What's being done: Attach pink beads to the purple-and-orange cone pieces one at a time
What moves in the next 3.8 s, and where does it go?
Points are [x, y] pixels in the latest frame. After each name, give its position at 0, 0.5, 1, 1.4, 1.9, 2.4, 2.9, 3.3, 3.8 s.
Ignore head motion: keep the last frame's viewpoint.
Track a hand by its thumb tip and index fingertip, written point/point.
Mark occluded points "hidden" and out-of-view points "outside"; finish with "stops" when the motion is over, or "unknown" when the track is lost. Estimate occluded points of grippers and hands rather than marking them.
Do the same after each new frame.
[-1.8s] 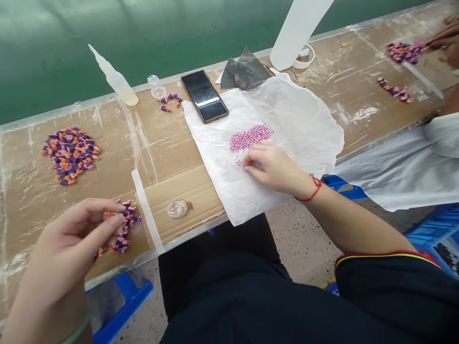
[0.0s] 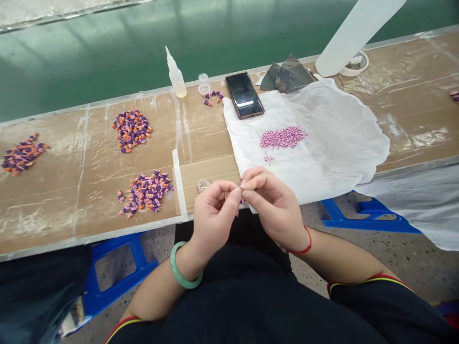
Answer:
purple-and-orange cone piece: [237, 210] [223, 207] [241, 218] [226, 209] [198, 210] [184, 212] [172, 204] [170, 211] [171, 213]
small pink bead: [242, 190] [244, 205] [237, 199] [231, 194] [224, 189] [208, 191] [191, 193] [184, 206] [184, 211]
left hand: [245, 188]/[239, 200] [247, 198]/[239, 209] [258, 204]/[237, 217] [240, 205]/[238, 220] [202, 200]/[200, 206] [193, 207]/[190, 212] [177, 208]/[173, 204] [176, 218]/[168, 212] [176, 220]/[170, 215]
right hand: [243, 191]/[246, 196] [248, 200]/[252, 210] [248, 208]/[251, 223] [249, 206]/[251, 214] [229, 187]/[236, 195] [213, 183]/[218, 185] [190, 192]/[198, 196] [182, 207]/[193, 210] [186, 209]/[192, 217]

